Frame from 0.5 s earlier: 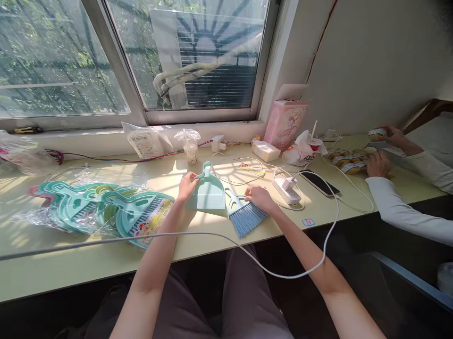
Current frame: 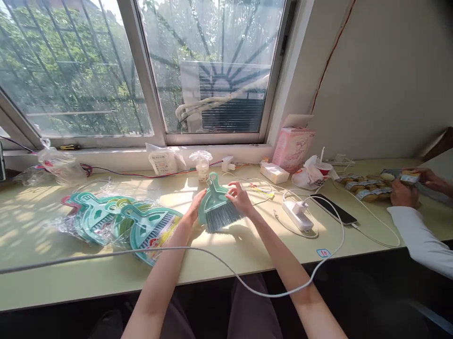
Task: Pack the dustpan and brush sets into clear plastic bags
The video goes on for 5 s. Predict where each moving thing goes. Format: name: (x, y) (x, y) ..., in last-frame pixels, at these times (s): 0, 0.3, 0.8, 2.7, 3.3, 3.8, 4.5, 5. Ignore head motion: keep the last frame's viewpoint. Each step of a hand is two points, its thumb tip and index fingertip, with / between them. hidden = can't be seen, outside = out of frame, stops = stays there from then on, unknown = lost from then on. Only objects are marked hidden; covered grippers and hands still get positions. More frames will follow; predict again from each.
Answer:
mint green dustpan: (214, 206) (219, 202) (220, 209) (216, 199) (221, 198) (222, 196) (224, 188) (227, 189)
mint hand brush with blue bristles: (219, 208) (220, 202) (220, 206) (216, 201) (221, 198) (221, 196) (224, 188) (228, 189)
colorful label card: (261, 192) (261, 192) (261, 192) (244, 187) (224, 204) (224, 204) (231, 198) (233, 196)
left hand: (210, 188)/(214, 191) (221, 197)/(219, 193) (216, 192)/(217, 193) (211, 196)/(207, 198) (218, 196)/(216, 198) (220, 203)/(215, 196) (224, 196)/(215, 189) (191, 187)/(189, 181)
right hand: (228, 197)/(226, 189) (229, 193)/(228, 190) (223, 194)/(223, 193) (251, 183)/(249, 182) (234, 196)/(232, 196) (235, 195)/(236, 192) (226, 196)/(229, 194) (231, 197)/(234, 194)

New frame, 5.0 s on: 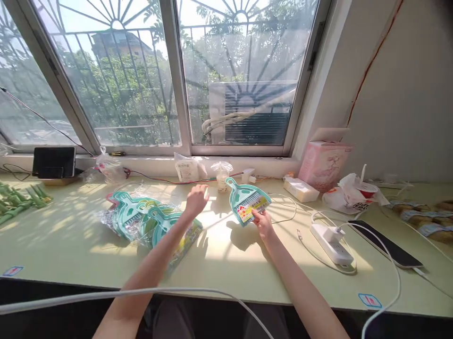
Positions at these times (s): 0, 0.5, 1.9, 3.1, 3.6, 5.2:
mint green dustpan: (247, 200) (239, 206) (253, 210) (249, 208) (242, 213) (243, 198)
mint hand brush with blue bristles: (248, 200) (240, 206) (253, 210) (249, 207) (242, 212) (243, 198)
colorful label card: (253, 207) (246, 212) (263, 214) (256, 211) (250, 215) (250, 207)
clear plastic bag: hidden hidden (219, 205) (205, 190) (213, 191) (233, 189)
left hand: (211, 194)/(210, 188) (171, 181)/(169, 185) (221, 206)/(223, 202) (207, 199)/(209, 195) (215, 200)/(218, 197) (230, 198)/(236, 195)
right hand: (251, 208)/(255, 206) (242, 210)/(248, 209) (263, 215)/(262, 210) (254, 209)/(258, 204) (251, 215)/(253, 210) (247, 207)/(251, 205)

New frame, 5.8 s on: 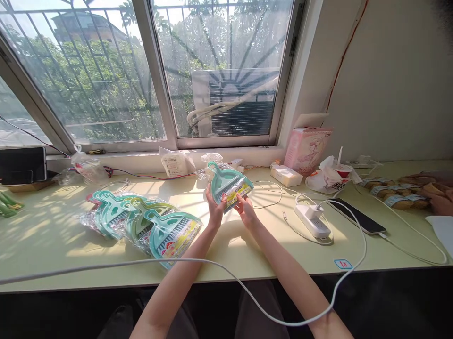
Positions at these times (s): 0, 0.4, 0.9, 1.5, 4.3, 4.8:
mint green dustpan: (229, 186) (235, 185) (238, 187) (233, 189) (232, 184) (229, 190)
clear plastic bag: (221, 180) (229, 181) (232, 184) (229, 187) (230, 182) (228, 190)
left hand: (228, 196)/(210, 182) (238, 205)/(229, 189) (237, 203)/(223, 187) (222, 197)/(214, 192) unknown
right hand: (236, 193)/(237, 191) (242, 192)/(245, 191) (244, 191)/(246, 194) (238, 194)/(242, 196) (241, 195)/(242, 195) (245, 197)/(243, 191)

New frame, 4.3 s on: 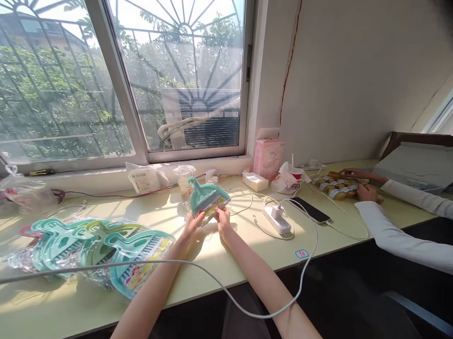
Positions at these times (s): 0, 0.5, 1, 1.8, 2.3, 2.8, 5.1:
mint green dustpan: (206, 198) (202, 205) (198, 213) (203, 210) (205, 212) (204, 207) (116, 262)
mint hand brush with blue bristles: (207, 199) (202, 205) (198, 211) (203, 209) (205, 211) (204, 207) (116, 262)
colorful label card: (212, 208) (207, 212) (203, 216) (208, 216) (210, 220) (209, 217) hidden
clear plastic bag: (205, 197) (201, 205) (198, 214) (203, 212) (205, 214) (204, 209) (115, 271)
bagged mint dustpan and brush set: (65, 248) (65, 248) (65, 248) (65, 248) (65, 248) (65, 248) (73, 238)
bagged pink dustpan and brush set: (35, 242) (35, 242) (35, 242) (35, 242) (35, 242) (35, 242) (48, 240)
right hand: (215, 208)/(216, 208) (220, 210)/(217, 204) (217, 209)/(219, 212) (221, 205)/(222, 209) (218, 208)/(220, 207) (220, 206)/(220, 202) (121, 274)/(107, 261)

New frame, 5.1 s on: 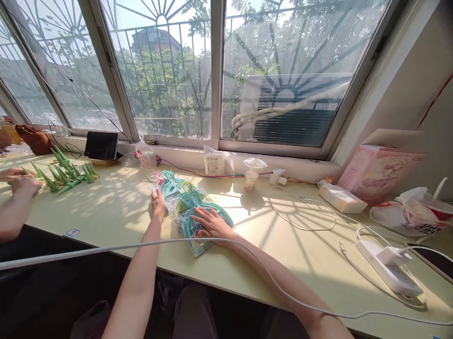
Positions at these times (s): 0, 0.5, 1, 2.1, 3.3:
mint green dustpan: (204, 224) (204, 191) (211, 199) (211, 199) (247, 188)
mint hand brush with blue bristles: (204, 224) (204, 191) (211, 199) (211, 199) (247, 189)
colorful label card: hidden hidden (212, 210) (212, 210) (241, 203)
clear plastic bag: (202, 231) (202, 195) (211, 203) (211, 203) (249, 191)
bagged lime green dustpan and brush set: (185, 204) (194, 181) stops
bagged mint dustpan and brush set: (172, 191) (186, 171) stops
bagged pink dustpan and brush set: (161, 187) (179, 169) stops
right hand: (197, 232)/(189, 217) (194, 197)/(190, 188) (248, 209)/(242, 203) (263, 220)/(262, 214) (271, 211)/(265, 208)

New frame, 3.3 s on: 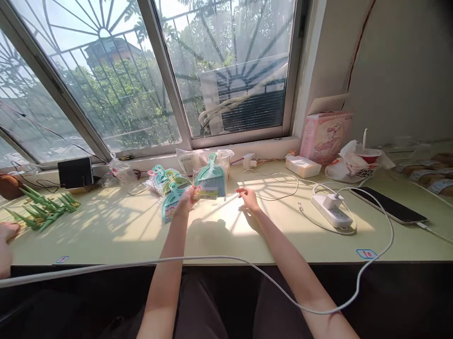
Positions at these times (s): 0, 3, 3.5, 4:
mint green dustpan: (210, 179) (225, 184) (228, 183) (231, 182)
mint hand brush with blue bristles: (210, 180) (227, 186) (229, 185) (231, 184)
colorful label card: (209, 193) (281, 188) stops
clear plastic bag: (210, 181) hidden (132, 221) (132, 221)
right hand: (240, 193)/(235, 192) (233, 187)/(238, 191) (234, 186)/(241, 191) (235, 187)/(234, 180)

